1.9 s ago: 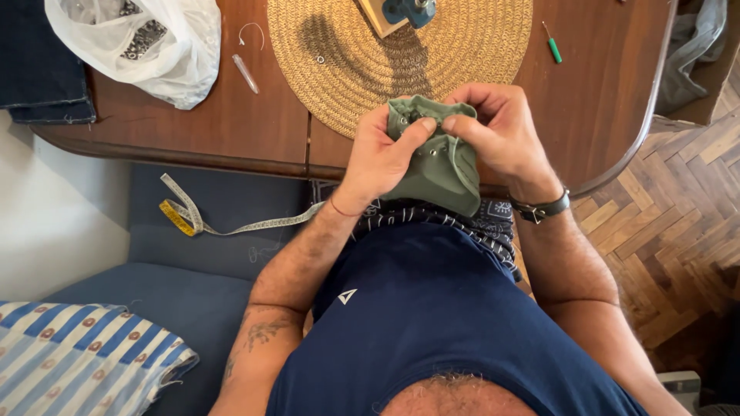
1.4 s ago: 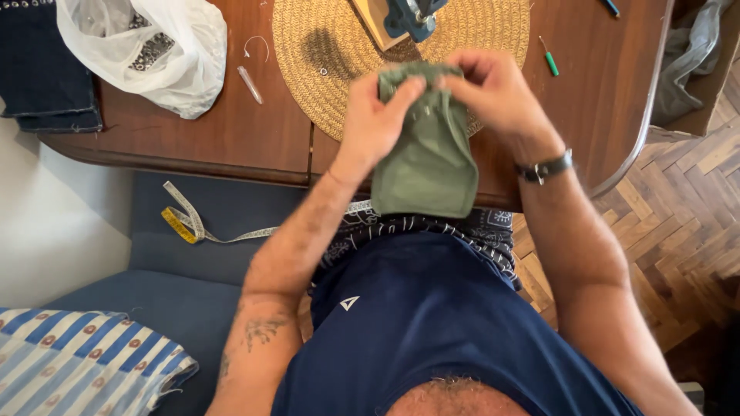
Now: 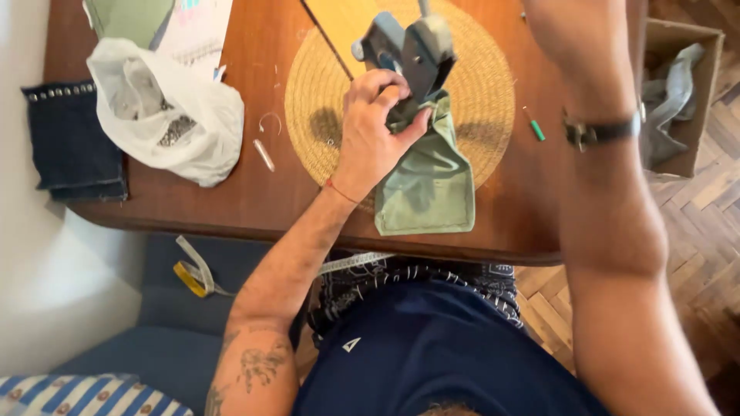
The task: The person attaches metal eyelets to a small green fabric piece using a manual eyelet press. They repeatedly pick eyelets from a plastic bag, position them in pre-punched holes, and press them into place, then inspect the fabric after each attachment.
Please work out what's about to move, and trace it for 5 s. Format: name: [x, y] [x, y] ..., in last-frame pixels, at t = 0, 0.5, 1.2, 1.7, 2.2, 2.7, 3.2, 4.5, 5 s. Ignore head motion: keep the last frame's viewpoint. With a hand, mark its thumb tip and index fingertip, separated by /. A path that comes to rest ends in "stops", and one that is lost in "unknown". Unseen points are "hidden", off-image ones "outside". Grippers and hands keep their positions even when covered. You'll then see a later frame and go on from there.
small green fabric pouch: [425, 176] [431, 183] [423, 180] [423, 180] [423, 180] [425, 179] [437, 232] [389, 229] [397, 222]
left hand: [428, 116]/[406, 99] [431, 115]/[413, 101] outside/[396, 33] outside/[389, 46] outside/[377, 48] [405, 113]/[392, 85] [413, 169]/[410, 148] [166, 128]/[174, 135] [178, 124]/[179, 130]

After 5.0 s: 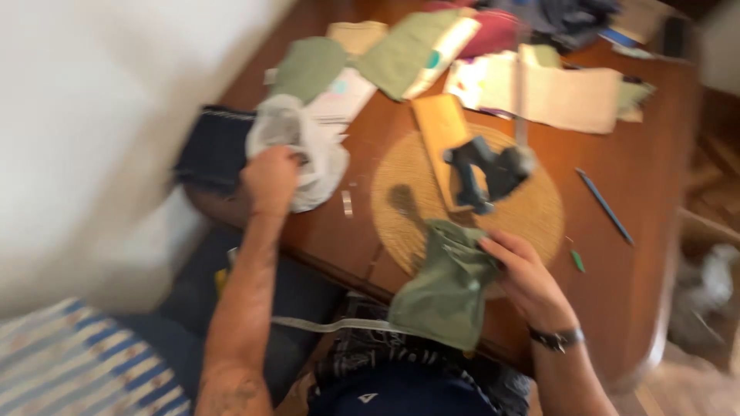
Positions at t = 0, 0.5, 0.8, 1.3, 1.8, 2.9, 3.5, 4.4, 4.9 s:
small green fabric pouch: [445, 287] [466, 282] [474, 294] [479, 316] [491, 307] [502, 301] [491, 309] [507, 264] [501, 251]
left hand: [293, 160]/[290, 165] [426, 214]/[431, 204] [466, 255]/[469, 241] [484, 262]/[482, 244] [477, 266]/[461, 238] [483, 253]/[459, 232] [480, 258]/[465, 236] [485, 201]/[468, 190] [479, 199]/[472, 181]
right hand: [479, 239]/[468, 236] [482, 250]/[474, 246] [481, 274]/[479, 257] [482, 294]/[474, 279] [488, 273]/[485, 258] [485, 267]/[490, 259] [483, 260]/[484, 258] [494, 204]/[495, 211] [489, 200]/[488, 192]

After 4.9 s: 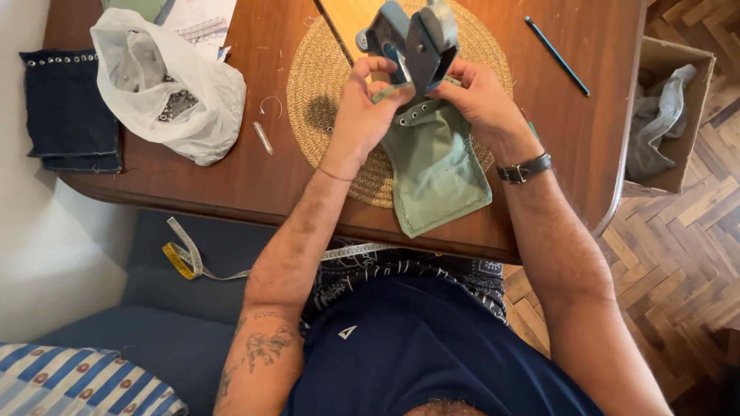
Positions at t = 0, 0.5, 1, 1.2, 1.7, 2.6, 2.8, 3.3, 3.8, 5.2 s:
small green fabric pouch: [435, 165] [438, 174] [450, 199] [456, 226] [449, 272] [439, 268] [445, 285] [441, 282] [456, 331] [456, 331]
manual eyelet press with lever and wooden base: [410, 44] [410, 44] [439, 98] [448, 137] [441, 144] [451, 169] [509, 281] [493, 329] [467, 188] [453, 175]
left hand: [412, 92]/[399, 71] [413, 100]/[413, 87] [448, 154]/[442, 137] [450, 188]/[444, 171] [435, 196]/[428, 179] [442, 194]/[439, 179] [443, 190]/[429, 170] [432, 227]/[434, 178] [438, 74]/[483, 124] [435, 72]/[444, 127]
right hand: [423, 91]/[422, 81] [428, 98]/[423, 94] [454, 145]/[451, 143] [449, 180]/[447, 170] [450, 208]/[447, 181] outside unknown

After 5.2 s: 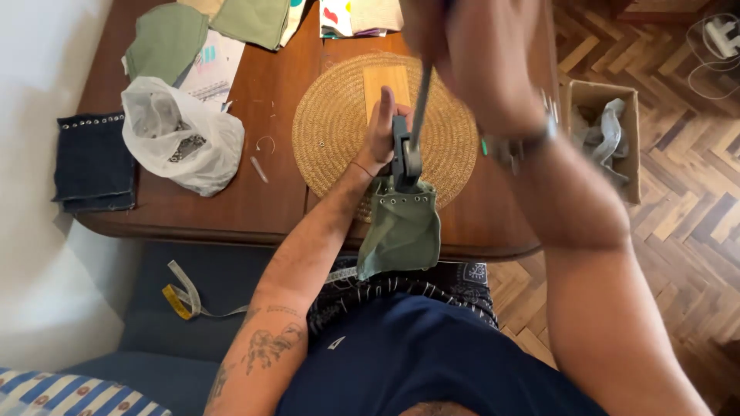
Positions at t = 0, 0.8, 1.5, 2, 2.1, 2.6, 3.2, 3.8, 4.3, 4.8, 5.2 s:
small green fabric pouch: [401, 231] [398, 221] [370, 272] [393, 240] [397, 237] [393, 232] [399, 251] [394, 252] [411, 268] [417, 251] [412, 249]
small metal eyelet: hidden hidden hidden hidden hidden hidden hidden hidden [395, 242] [418, 281] [420, 282]
left hand: [388, 89]/[404, 137] [397, 179]/[390, 165] [212, 161]/[213, 163] [188, 128]/[195, 132] [192, 127]/[192, 125] [161, 115]/[159, 121] [403, 223]/[402, 217] [388, 209]/[393, 209] [397, 246]/[393, 233] [421, 271]/[423, 266] [421, 275]/[424, 274]
right hand: outside/[439, 49] [420, 185]/[423, 174] [397, 256]/[390, 250] [417, 228]/[416, 232] [420, 223]/[419, 226] [419, 234]/[415, 226] [416, 250]/[407, 242] [413, 246]/[409, 238] [434, 267]/[430, 259] [453, 270]/[432, 275] [453, 266]/[428, 272]

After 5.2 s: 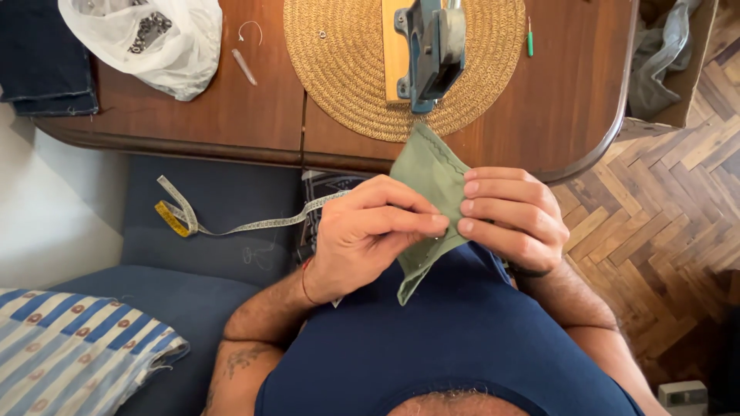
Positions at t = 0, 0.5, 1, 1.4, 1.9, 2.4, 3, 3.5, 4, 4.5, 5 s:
small green fabric pouch: [430, 194] [432, 196] [424, 181] [423, 198] [426, 194] [429, 196] [423, 155] [415, 148] [421, 150] [426, 149] [436, 149]
manual eyelet press with lever and wooden base: [431, 52] [431, 52] [431, 52] [431, 52] [431, 52] [431, 52] [431, 52] [431, 52] [431, 52] [431, 52] [449, 25]
left hand: [440, 227]/[444, 227] [439, 225]/[438, 221] [431, 216]/[428, 188] [417, 184]/[422, 180] [423, 173]/[427, 173] [422, 172]/[419, 167] [418, 107]/[415, 114] [419, 99]/[405, 112] [407, 107]/[414, 100] [426, 109]/[416, 95] [431, 110]/[416, 96]
right hand: [480, 219]/[448, 222] [467, 224]/[442, 220] [428, 193]/[435, 188] [436, 190]/[435, 188] [432, 181]/[431, 172] [427, 173]/[425, 168] [429, 103]/[431, 106] [421, 93]/[429, 103] [428, 98]/[424, 90] [471, 41]/[484, 20] outside

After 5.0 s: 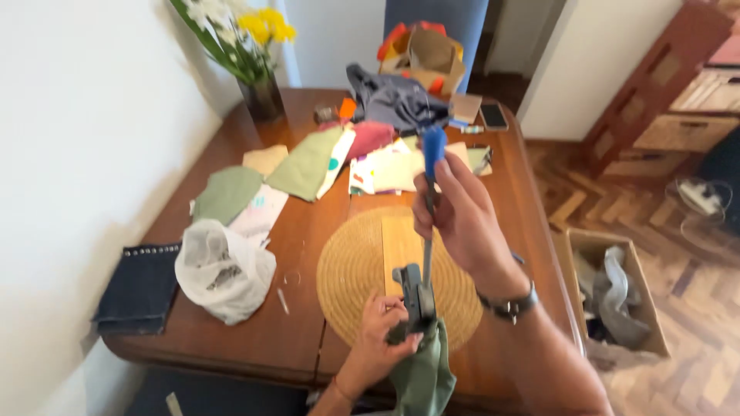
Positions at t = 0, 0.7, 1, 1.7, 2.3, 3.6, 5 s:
small green fabric pouch: [423, 372] [411, 390] [408, 374] [408, 374] [408, 374] [404, 411] [392, 412]
manual eyelet press with lever and wooden base: [415, 296] [413, 311] [400, 317] [416, 296] stops
left hand: [419, 337]/[407, 326] [407, 350]/[408, 320] [392, 233]/[384, 237] [418, 221]/[423, 209] [387, 222]/[390, 220] [410, 372]/[413, 371] [385, 372]/[386, 396]
right hand: [440, 167]/[422, 169] outside outside outside [461, 240]/[455, 265] [438, 388]/[432, 368] [410, 369]/[406, 367]

